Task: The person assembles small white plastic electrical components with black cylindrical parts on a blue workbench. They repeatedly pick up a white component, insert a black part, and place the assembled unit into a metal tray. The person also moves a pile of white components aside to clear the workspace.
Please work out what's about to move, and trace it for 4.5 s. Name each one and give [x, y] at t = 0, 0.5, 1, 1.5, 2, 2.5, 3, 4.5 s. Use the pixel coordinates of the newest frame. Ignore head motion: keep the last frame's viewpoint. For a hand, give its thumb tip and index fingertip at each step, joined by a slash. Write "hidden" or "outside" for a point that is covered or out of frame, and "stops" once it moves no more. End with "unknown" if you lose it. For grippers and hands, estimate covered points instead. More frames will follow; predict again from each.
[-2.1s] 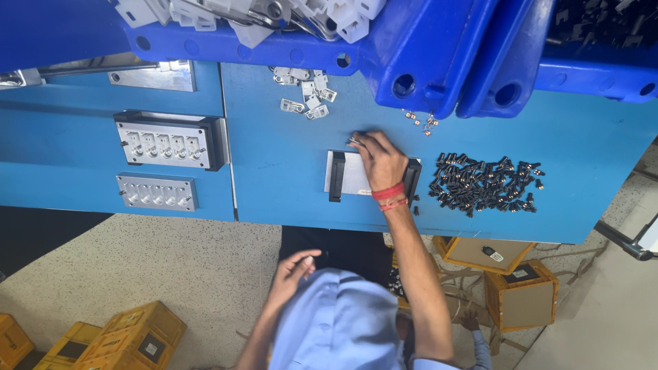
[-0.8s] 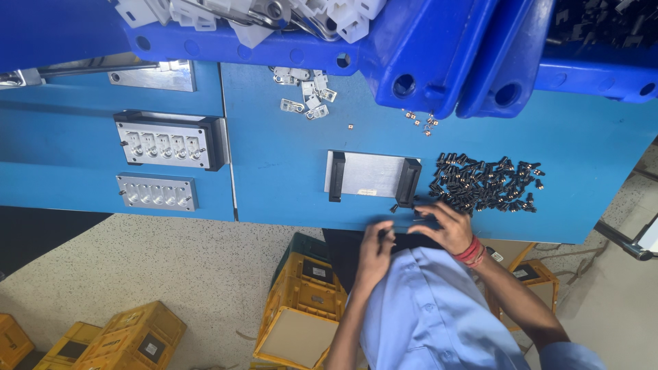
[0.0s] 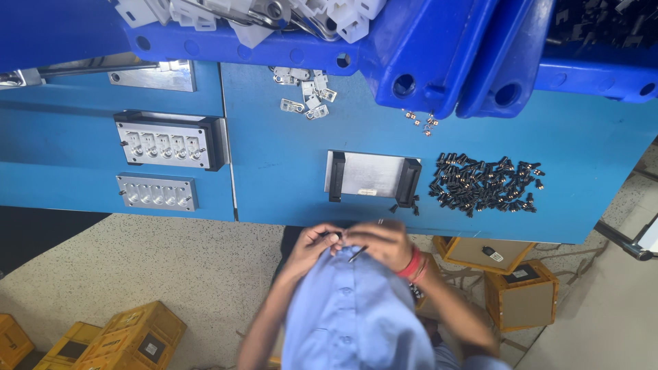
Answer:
black tweezers: [359, 253] [375, 262] [448, 199] [433, 143] [419, 143] [427, 147] [422, 161] [413, 130]
left hand: [337, 236]/[344, 234] [362, 262]/[353, 255] [379, 233]/[385, 225] [365, 235]/[368, 227] [359, 226]/[365, 218] [347, 217]/[358, 214] [353, 230]/[357, 221] [344, 239]/[348, 230]
right hand: [357, 243]/[349, 237] [360, 258]/[367, 244] [429, 186]/[435, 182] [414, 140]/[428, 131] [399, 148]/[417, 138] [410, 139]/[420, 131] [405, 157]/[411, 148] [401, 129]/[407, 123]

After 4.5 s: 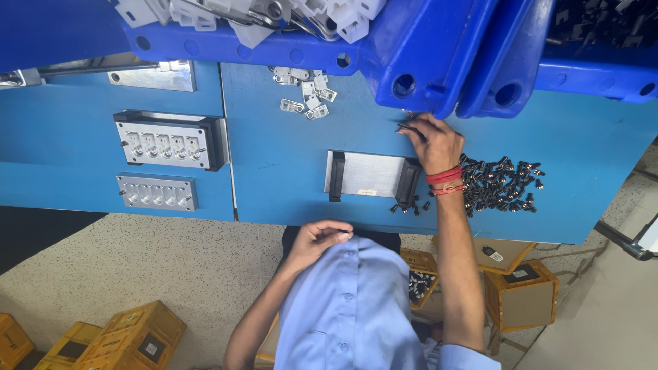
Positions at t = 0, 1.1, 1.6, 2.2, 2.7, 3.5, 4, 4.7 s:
five-slot metal tray: [156, 192] [156, 192] [310, 256] [376, 185] stops
black tweezers: [413, 129] [391, 235] [389, 232] [435, 237] [422, 231] [399, 244] [382, 253] [413, 233]
white plastic component: [318, 112] [318, 112] [318, 112] [318, 112] [322, 115] [359, 232] [365, 232] [347, 183]
left hand: [344, 238]/[348, 229] [180, 213]/[174, 188] [307, 281]/[317, 231] [386, 215]/[400, 160] [321, 123]/[315, 117] [360, 238]/[369, 222] [358, 236]/[370, 219] [328, 149]/[322, 131]
right hand: [401, 129]/[407, 122] [377, 238]/[381, 229] [379, 232]/[383, 222] [420, 233]/[429, 224] [409, 231]/[414, 221] [385, 251]/[381, 245] [386, 277]/[383, 266] [407, 228]/[404, 218]

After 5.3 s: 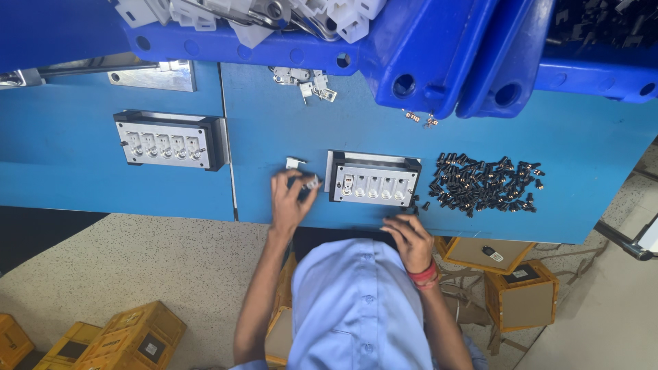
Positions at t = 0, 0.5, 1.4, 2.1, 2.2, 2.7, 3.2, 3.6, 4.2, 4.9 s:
black tweezers: hidden hidden [372, 256] [440, 241] [432, 236] [399, 238] [396, 245] [396, 268] [416, 260] [426, 228]
white plastic component: [311, 183] [360, 242] [354, 230] [362, 185] stops
white plastic component: [294, 163] [294, 163] [294, 163] [320, 195] [324, 199] [342, 221] [366, 240] [373, 234] [376, 187] [376, 186]
white plastic component: [327, 95] [327, 95] [327, 95] [327, 95] [327, 95] [327, 95] [327, 95] [327, 95] [327, 95] [320, 112]
left hand: [319, 186]/[310, 178] [363, 248]/[365, 232] [355, 237]/[361, 220] [308, 177]/[305, 161] [299, 177]/[297, 166] [337, 230]/[342, 209] [373, 244]/[377, 228] [374, 238]/[381, 222] [379, 198]/[376, 181] [333, 134]/[330, 119]
right hand: [384, 228]/[386, 220] [365, 247]/[371, 238] [374, 284]/[375, 275] [435, 234]/[434, 224] [418, 229]/[424, 219] [388, 235]/[392, 226] [387, 239]/[384, 233] [392, 282]/[395, 275] [408, 263]/[414, 261] [414, 224]/[423, 213]

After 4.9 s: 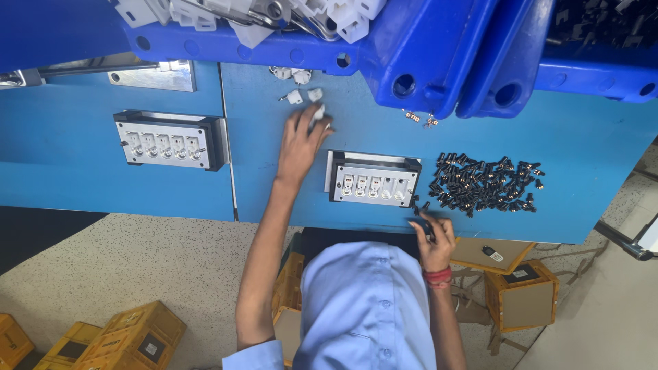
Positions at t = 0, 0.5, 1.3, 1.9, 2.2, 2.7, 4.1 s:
black tweezers: [426, 228] [423, 230] [398, 242] [402, 261] [433, 250] [425, 214] [383, 263]
white plastic component: [319, 112] [317, 156] [373, 234] [381, 233] [390, 189] stops
white plastic component: hidden [301, 150] [301, 150] [301, 150] [301, 150] [301, 152] [363, 233]
left hand: [333, 133]/[329, 119] [321, 169]/[312, 154] [374, 241]/[382, 224] [374, 238]/[388, 223] [392, 201]/[390, 184] [312, 160]/[284, 150] [364, 242]/[373, 224]
right hand: [413, 224]/[422, 213] [413, 221]/[416, 213] [391, 239]/[390, 233] [396, 267]/[398, 262] [430, 251]/[432, 247] [421, 208]/[422, 196] [376, 268]/[375, 259]

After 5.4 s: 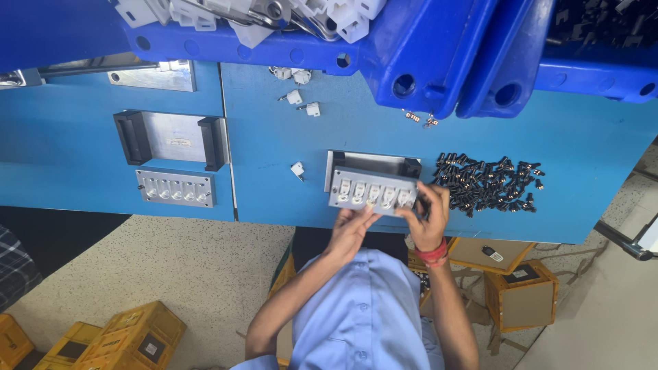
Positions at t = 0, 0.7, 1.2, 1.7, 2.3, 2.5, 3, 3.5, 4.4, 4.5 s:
five-slot metal tray: [373, 192] [162, 146] stops
five-slot metal tray: [175, 188] [175, 188] [174, 188] [311, 224] [374, 186] stops
black tweezers: [422, 207] [388, 221] [423, 226] [431, 224] [439, 231] [431, 236] [389, 253] [395, 243] [406, 257] [409, 253]
white plastic component: [344, 189] [133, 144] stops
white plastic component: [359, 191] [147, 145] stops
white plastic component: [374, 194] [162, 146] stops
white plastic component: [390, 196] [176, 147] stops
white plastic component: [405, 198] [191, 148] stops
white plastic component: [313, 109] [313, 109] [313, 109] [313, 109] [313, 109] [314, 120] [330, 202] [364, 236] [347, 188] [347, 184]
white plastic component: [293, 98] [293, 98] [293, 98] [293, 98] [293, 98] [292, 98] [290, 182] stops
left hand: [365, 210]/[367, 202] [182, 179]/[174, 153] [211, 210]/[183, 171] [330, 240]/[320, 204] [377, 175]/[364, 135] [320, 122]/[316, 101] [338, 213]/[334, 191] [366, 241]/[374, 225] [349, 199]/[348, 180] [350, 195]/[347, 172]
right hand: [396, 208]/[421, 183] [375, 216]/[381, 202] [413, 221]/[417, 211] [416, 217]/[429, 206] [428, 221]/[431, 214] [419, 227]/[420, 220] [369, 246]/[374, 237] [381, 239]/[380, 231] [398, 262]/[402, 260] [405, 255]/[407, 253]

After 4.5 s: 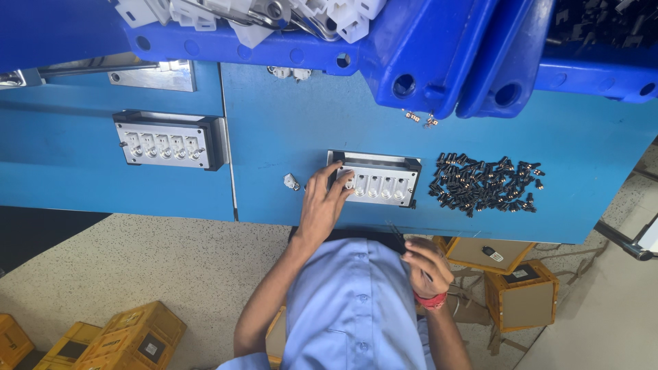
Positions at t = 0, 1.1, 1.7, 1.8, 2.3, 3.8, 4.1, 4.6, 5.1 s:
black tweezers: [410, 253] [395, 244] [380, 263] [377, 265] [430, 263] [393, 249] [403, 255] [407, 284] [386, 268]
white plastic component: hidden [374, 244] [362, 235] [359, 237] [361, 185] stops
white plastic component: [291, 182] [291, 182] [291, 182] [291, 182] [291, 182] [368, 242] [381, 250] [377, 240] [366, 238]
left hand: [351, 194]/[348, 172] [371, 250]/[375, 235] [362, 244]/[370, 229] [358, 244]/[367, 227] [364, 196]/[352, 172] [365, 244]/[375, 228] [374, 256]/[386, 241] [379, 245]/[386, 230] [370, 249]/[380, 232]
right hand: [406, 255]/[408, 253] [374, 249]/[384, 240] [376, 275]/[375, 265] [375, 277]/[374, 267] [420, 250]/[422, 247] [375, 249]/[381, 238] [376, 254]/[388, 248] [401, 286]/[402, 281] [373, 269]/[377, 265]

